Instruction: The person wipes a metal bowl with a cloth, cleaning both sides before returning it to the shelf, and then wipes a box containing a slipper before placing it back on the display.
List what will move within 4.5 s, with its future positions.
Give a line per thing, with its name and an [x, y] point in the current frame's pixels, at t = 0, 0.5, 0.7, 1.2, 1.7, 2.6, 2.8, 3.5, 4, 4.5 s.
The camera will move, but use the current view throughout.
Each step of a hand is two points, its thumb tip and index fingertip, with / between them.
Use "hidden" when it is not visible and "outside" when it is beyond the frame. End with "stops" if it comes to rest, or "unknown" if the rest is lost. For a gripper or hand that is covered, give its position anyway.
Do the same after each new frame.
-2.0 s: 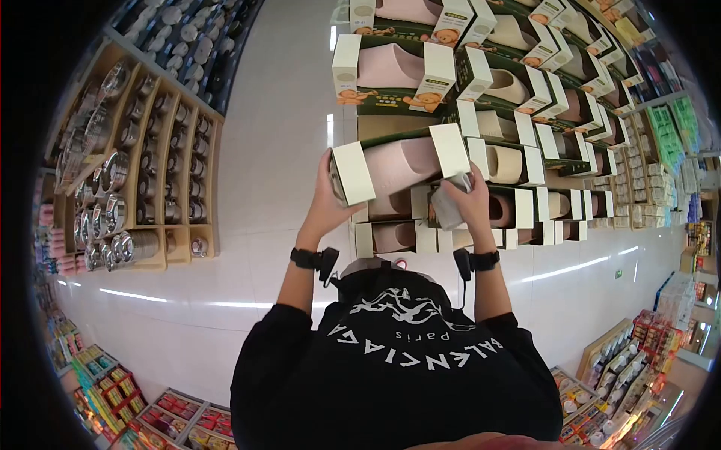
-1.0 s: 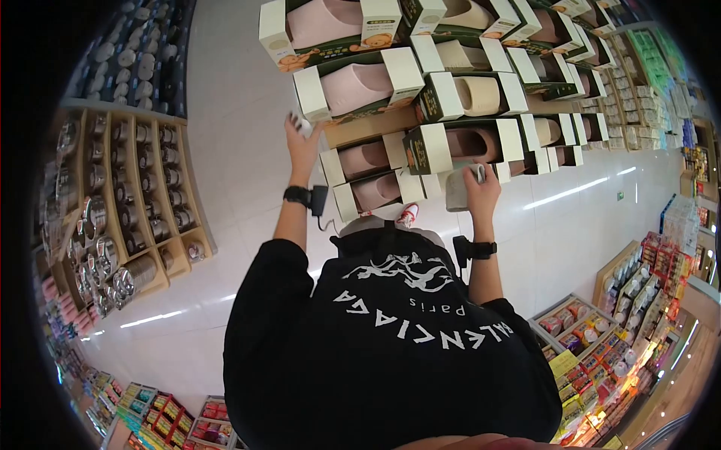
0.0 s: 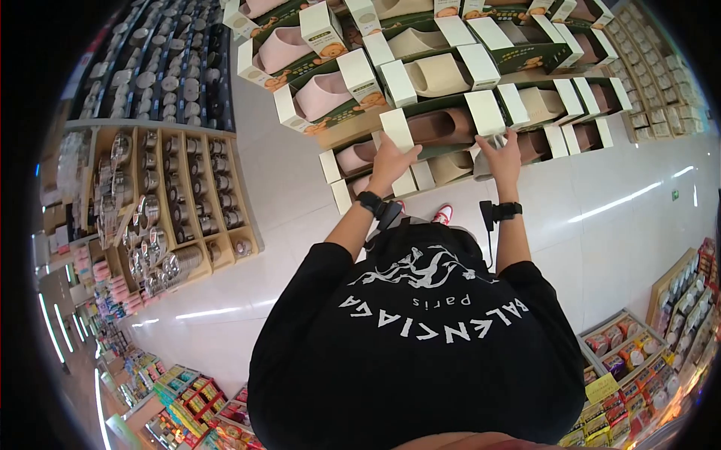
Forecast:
brown slipper box: [442, 127] [449, 135] [456, 147] [425, 153] [404, 157] [408, 199] [407, 202] [391, 216] [398, 215] [419, 224]
grey cleaning cloth: [486, 161] [493, 154] [506, 156] [521, 166] [580, 194] [510, 223] [544, 217] [426, 275] [414, 275] [466, 330]
left hand: [418, 149]/[389, 129] [429, 171]/[394, 134] [424, 187]/[384, 140] [370, 182]/[332, 151] [314, 198]/[327, 178] [335, 248]/[318, 204] [346, 269]/[307, 205] [352, 285]/[283, 212] [372, 289]/[290, 220] [399, 288]/[327, 219]
right hand: [478, 138]/[508, 129] [483, 143]/[512, 132] [496, 144]/[521, 134] [526, 144]/[535, 134] [574, 203]/[592, 194] [505, 239]/[522, 221] [522, 234]/[560, 215] [442, 262]/[463, 218] [430, 260]/[435, 215] [476, 341]/[491, 359]

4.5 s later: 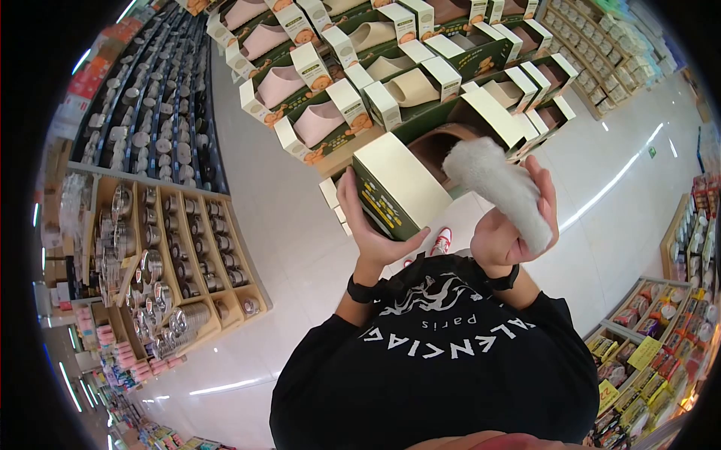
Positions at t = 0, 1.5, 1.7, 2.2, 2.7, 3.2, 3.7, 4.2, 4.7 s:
brown slipper box: [428, 157] [393, 150] [391, 146] [383, 146] [403, 171] [404, 221] [363, 256] [357, 255] [362, 270]
grey cleaning cloth: [498, 188] [501, 179] [478, 180] [500, 173] [521, 167] [508, 155] [419, 211] [358, 296] [452, 149]
left hand: [425, 228]/[349, 170] [301, 217]/[310, 195] [308, 222]/[317, 193] [308, 224]/[319, 199] [331, 234]/[319, 200] [350, 287]/[301, 212] [366, 298]/[308, 251] [366, 301]/[309, 256] [388, 327]/[361, 316]
right hand: [513, 208]/[531, 196] [495, 164]/[497, 149] [458, 177]/[457, 160] [417, 208]/[410, 197] [519, 169]/[512, 156] [518, 170]/[507, 160] [435, 231]/[416, 203] [383, 311]/[352, 296] [464, 161]/[453, 132]

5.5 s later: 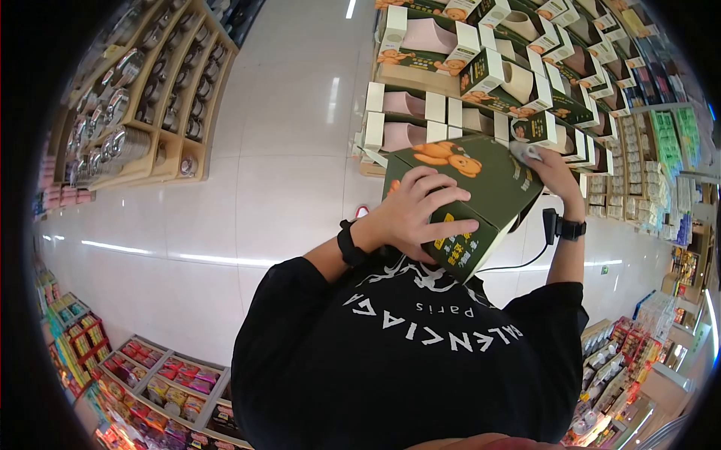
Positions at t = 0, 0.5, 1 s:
brown slipper box: [462, 200] [461, 211] [485, 168]
grey cleaning cloth: [525, 152] [479, 176] [549, 202]
left hand: [443, 256]/[476, 227] [442, 259]/[476, 224] [448, 212]/[455, 144]
right hand: [526, 162]/[519, 151] [490, 192]/[468, 172] [561, 184]/[548, 175]

